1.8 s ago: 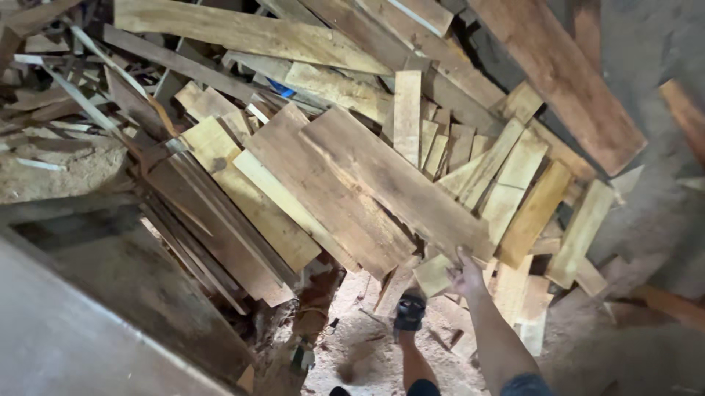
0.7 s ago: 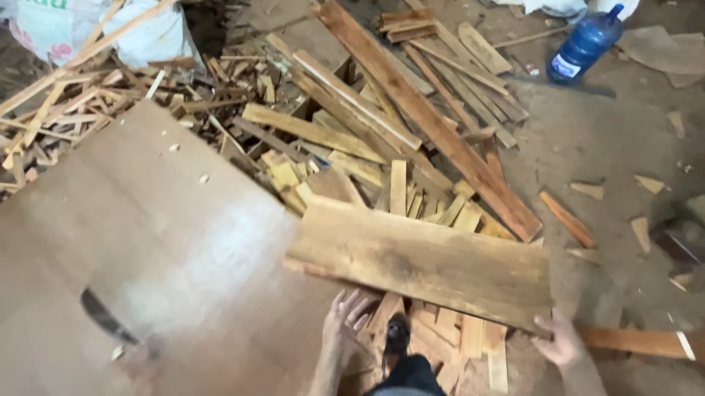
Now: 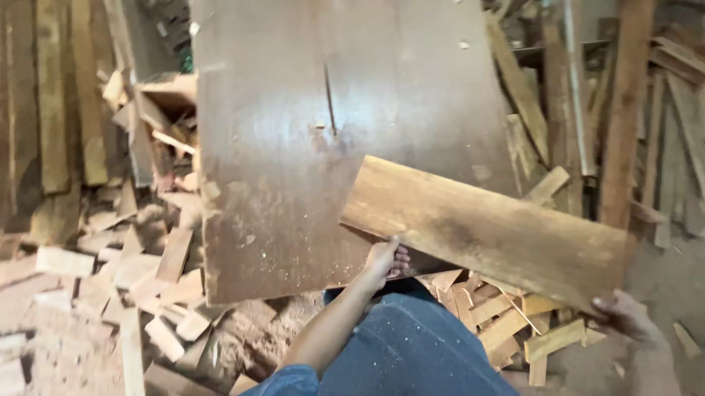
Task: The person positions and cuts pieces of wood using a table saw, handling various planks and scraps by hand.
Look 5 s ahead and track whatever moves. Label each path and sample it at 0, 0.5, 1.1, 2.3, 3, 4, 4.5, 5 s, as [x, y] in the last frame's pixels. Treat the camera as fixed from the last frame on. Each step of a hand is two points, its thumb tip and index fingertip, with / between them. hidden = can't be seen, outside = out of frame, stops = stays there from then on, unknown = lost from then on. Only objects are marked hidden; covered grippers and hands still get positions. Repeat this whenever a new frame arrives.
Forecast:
wide brown plank with a dark knot: [483, 233] [443, 178] [433, 154] [431, 134] [436, 147] [427, 116] [426, 104] [437, 134]
left hand: [396, 236]/[405, 252] [382, 217]/[400, 226] [371, 201]/[384, 208] [365, 177]/[379, 186] [371, 195]/[384, 202] [362, 159]/[375, 167] [362, 146]/[374, 155] [373, 172]/[380, 181]
right hand: [588, 291]/[578, 275] [536, 168]/[535, 165] [522, 143]/[528, 132] [514, 133]/[525, 119] [521, 145]/[532, 131] [514, 120]/[524, 109] [507, 107]/[515, 93] [525, 135]/[537, 125]

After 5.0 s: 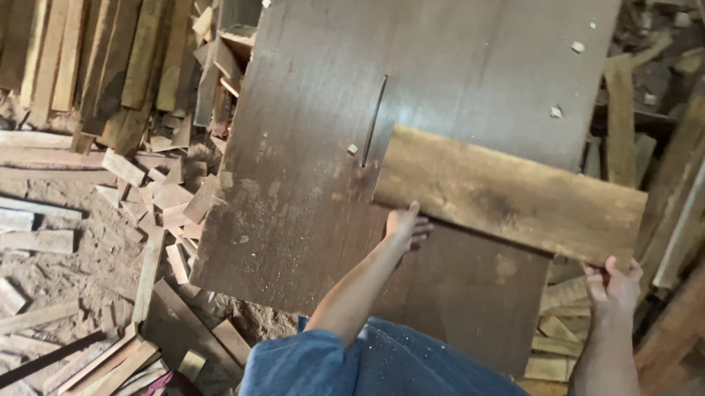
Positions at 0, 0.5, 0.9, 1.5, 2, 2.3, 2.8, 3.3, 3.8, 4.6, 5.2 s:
wide brown plank with a dark knot: [507, 197] [474, 290] [405, 310] [322, 177] [323, 163] [324, 199] [377, 223] [424, 269] [414, 255] [407, 273] [407, 271]
left hand: [416, 203]/[421, 213] [375, 271]/[380, 282] [322, 233]/[327, 245] [262, 255]/[286, 263] [274, 260]/[287, 254] [271, 309]/[289, 295] [296, 343]/[313, 328] [346, 365]/[359, 348] [351, 335]/[362, 327] [350, 351]/[361, 340] [349, 347]/[361, 336]
right hand: [610, 250]/[634, 245] [593, 387]/[601, 379] outside [298, 277]/[296, 266] [360, 288]/[353, 272] [331, 278]/[350, 272] [349, 344]/[371, 332] [407, 358]/[420, 345] outside/[408, 346] stops

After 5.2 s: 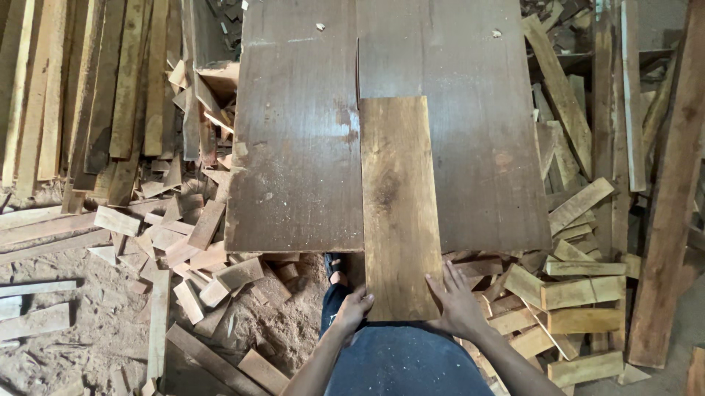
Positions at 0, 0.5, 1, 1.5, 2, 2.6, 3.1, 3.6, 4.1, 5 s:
wide brown plank with a dark knot: [401, 206] [401, 206] [400, 201] [402, 180] [398, 165] [395, 153] [388, 151] [385, 148] [386, 148] [386, 120]
left hand: [373, 296]/[380, 287] [375, 295]/[380, 288] [375, 292]/[380, 283] [366, 287]/[371, 258] [358, 273]/[366, 243] [359, 258]/[362, 229] [347, 255]/[351, 226] [337, 251]/[344, 225] [342, 254]/[345, 222] [339, 221]/[344, 202]
right hand: [424, 324]/[425, 272] [427, 321]/[428, 271] [428, 316]/[427, 268] [426, 294]/[427, 245] [420, 273]/[422, 228] [415, 260]/[418, 215] [402, 261]/[409, 216] [395, 259]/[405, 217] [396, 259]/[405, 216] [399, 226]/[406, 196]

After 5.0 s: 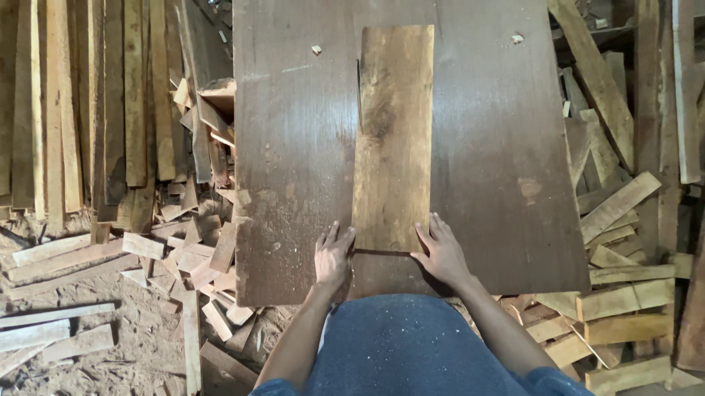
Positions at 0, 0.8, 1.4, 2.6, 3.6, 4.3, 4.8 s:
wide brown plank with a dark knot: [393, 139] [391, 92] [388, 58] [476, 144] [324, 269] [269, 204] [269, 162]
thin tapered wood strip: hidden hidden [359, 83] [337, 25] stops
left hand: [349, 249]/[353, 230] [347, 197]/[349, 179] [343, 158]/[345, 141] [307, 250]/[294, 230] [233, 270]/[208, 277] [181, 216]/[185, 229] [181, 158]/[185, 169]
right hand: [412, 255]/[418, 222] [405, 200]/[411, 171] [400, 158]/[407, 129] [487, 258]/[530, 225] [411, 269]/[421, 245] [333, 214]/[325, 224] [336, 171]/[326, 183]

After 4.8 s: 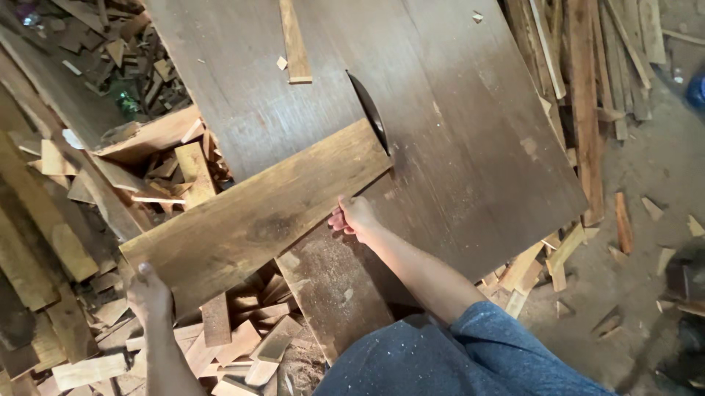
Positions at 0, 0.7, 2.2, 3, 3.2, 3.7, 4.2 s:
wide brown plank with a dark knot: [262, 217] [296, 233] [357, 256] [391, 250] [393, 244] [400, 246] [400, 237]
left hand: [143, 264]/[147, 274] [212, 322]/[220, 329] [369, 368]/[358, 357] [434, 354]/[415, 349] [432, 349]/[419, 343] [420, 378]/[394, 322] [420, 362]/[400, 313]
right hand: [341, 196]/[335, 212] [360, 196]/[359, 214] [391, 217]/[398, 225] [409, 207]/[418, 212] [411, 205]/[419, 209] [478, 367]/[464, 318] [472, 340]/[464, 306]

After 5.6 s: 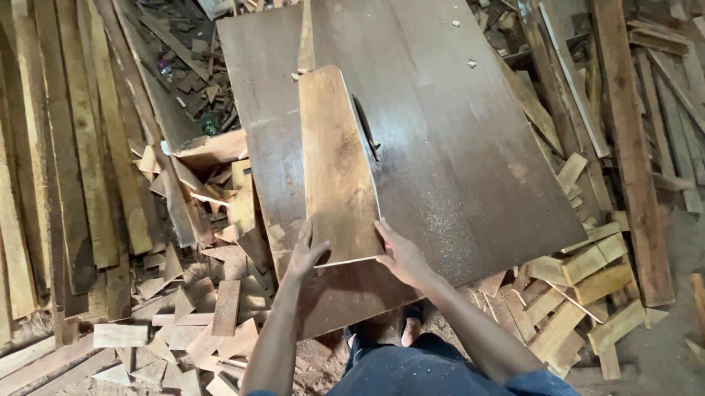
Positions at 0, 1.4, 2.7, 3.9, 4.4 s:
wide brown plank with a dark knot: [338, 165] [460, 374] outside hidden hidden
left hand: [331, 245]/[312, 215] [460, 330]/[467, 336] [431, 328]/[423, 316] [466, 311]/[466, 284] [442, 325]/[445, 311]
right hand: [376, 258]/[378, 219] outside outside outside [482, 315]/[488, 313]

